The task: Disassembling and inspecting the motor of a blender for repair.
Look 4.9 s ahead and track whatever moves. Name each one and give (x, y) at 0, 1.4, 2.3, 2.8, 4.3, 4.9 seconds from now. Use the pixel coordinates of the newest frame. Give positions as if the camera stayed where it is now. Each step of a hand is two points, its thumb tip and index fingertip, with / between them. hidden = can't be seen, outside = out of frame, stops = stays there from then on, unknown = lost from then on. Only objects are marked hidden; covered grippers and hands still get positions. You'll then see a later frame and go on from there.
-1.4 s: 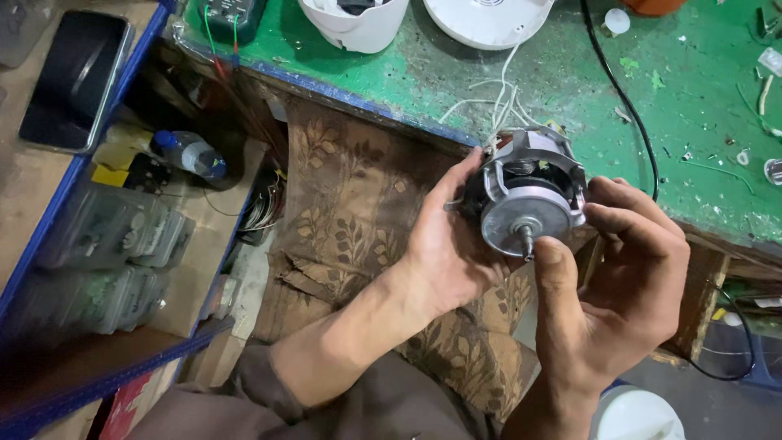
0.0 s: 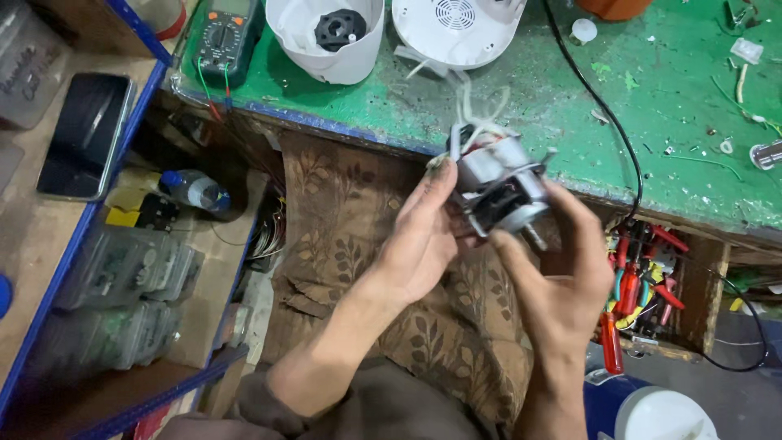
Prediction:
electric motor with white wires: (499, 181) (446, 182) (453, 177) (457, 179) (463, 190) (460, 191)
left hand: (445, 168)/(481, 172) (407, 143)/(468, 158) (431, 156)/(428, 143) (458, 180)/(431, 144) (479, 201)/(437, 151) (476, 198)/(436, 152)
right hand: (487, 238)/(541, 184) (460, 247)/(475, 213) (473, 239)/(464, 251) (480, 232)/(461, 248) (473, 240)/(457, 253) (472, 239)/(459, 256)

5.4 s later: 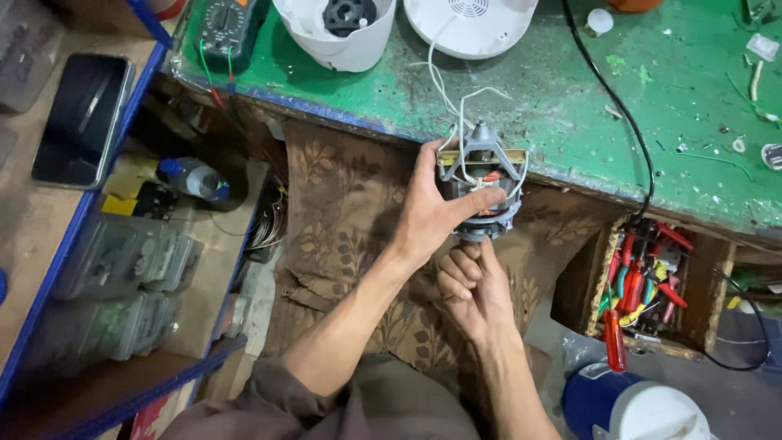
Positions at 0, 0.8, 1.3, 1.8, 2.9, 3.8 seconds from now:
right hand: (483, 233)/(477, 256) (478, 233)/(475, 244) (481, 233)/(480, 258) (481, 234)/(477, 249) (487, 234)/(477, 256) (473, 241)/(474, 239)

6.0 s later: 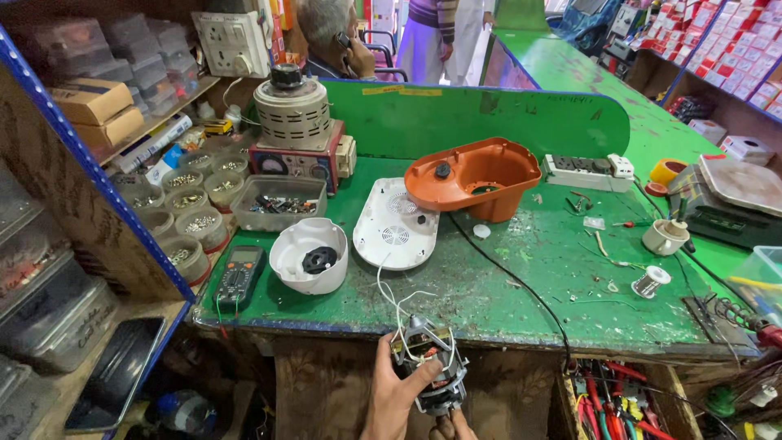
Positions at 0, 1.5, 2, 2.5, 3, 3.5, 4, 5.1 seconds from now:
electric motor with white wires: (430, 367) (432, 374) (466, 372) (670, 359) outside outside outside hidden
left hand: (436, 360)/(408, 333) (444, 373)/(413, 340) (480, 376)/(446, 337) (493, 373)/(480, 334) (577, 356)/(579, 327) (656, 369)/(650, 343) (632, 369)/(625, 360) (656, 358)/(650, 352)
right hand: (458, 408)/(440, 402) (484, 407)/(453, 377) (484, 409)/(480, 380) (700, 410)/(674, 369) outside outside outside outside

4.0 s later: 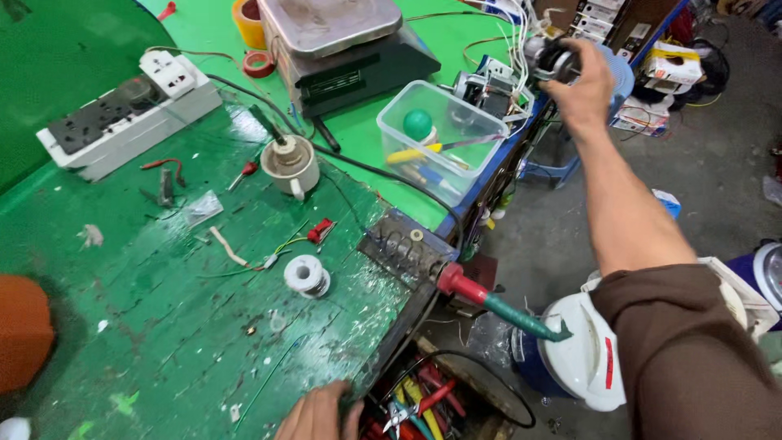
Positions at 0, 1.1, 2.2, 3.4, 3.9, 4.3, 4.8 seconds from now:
electric motor with white wires: (490, 93) (505, 74) outside outside outside outside outside
left hand: (359, 394)/(348, 382) (360, 399)/(351, 391) outside outside outside outside unknown
right hand: (545, 78)/(568, 38) (503, 115)/(529, 56) outside outside outside outside outside

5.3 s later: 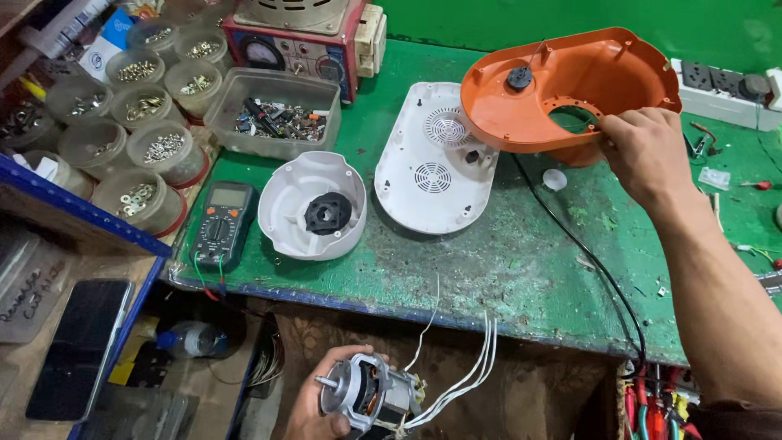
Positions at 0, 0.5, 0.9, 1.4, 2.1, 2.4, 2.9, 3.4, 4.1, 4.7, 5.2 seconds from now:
electric motor with white wires: (373, 395) (363, 414) outside outside outside outside (272, 431) (263, 421) (276, 422) (282, 432) (278, 422)
orange plastic blender housing: (571, 94) (606, 92) (602, 244) (506, 437) (459, 432) (460, 433) (460, 433) (458, 414) (464, 412) stops
left hand: (346, 422)/(370, 349) outside/(360, 359) outside/(243, 390) outside/(99, 426) outside/(189, 399) outside/(233, 378) outside/(238, 363) outside/(234, 369) outside/(251, 364) outside/(251, 369) outside/(250, 364)
right hand: (601, 138)/(602, 134) (635, 141)/(635, 145) (654, 315)/(665, 292) outside outside outside outside/(429, 425) outside/(397, 398) outside outside outside

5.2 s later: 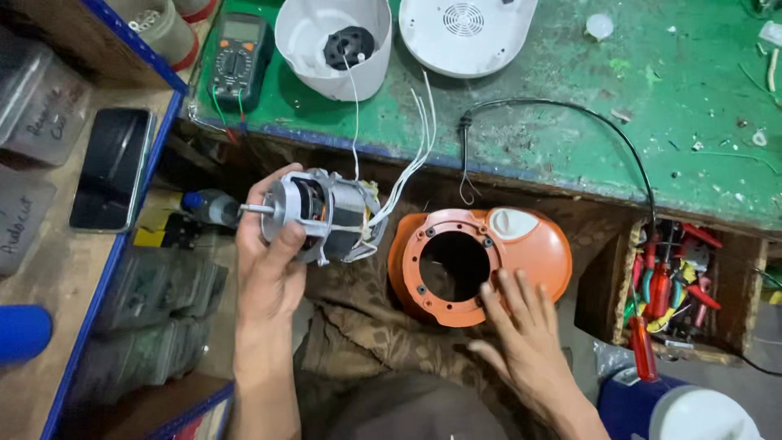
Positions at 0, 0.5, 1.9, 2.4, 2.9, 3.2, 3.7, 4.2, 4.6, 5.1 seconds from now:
electric motor with white wires: (323, 216) (337, 218) (381, 230) (379, 231) (372, 229) (369, 229) (368, 231) (416, 244) (415, 235) (302, 217)
large red-handled screwdriver: (640, 335) (640, 335) (695, 339) (673, 344) (610, 331) (586, 327) (691, 351) (719, 349) (638, 325) (638, 327)
left hand: (297, 230)/(292, 173) (311, 232)/(306, 167) (356, 245)/(343, 177) (362, 244)/(351, 178) (356, 238)/(347, 179) (354, 237)/(344, 179) (354, 243)/(343, 180) (396, 264)/(395, 186) (349, 218)/(402, 180) (218, 227)/(279, 159)
right hand: (480, 345)/(508, 297) (495, 345)/(525, 287) (647, 333)/(637, 306) (580, 321)/(568, 316) (530, 306)/(538, 298) (520, 309)/(529, 300) (592, 315)/(579, 304) (691, 316)/(691, 311) (629, 338)/(625, 312) (669, 318)/(644, 277)

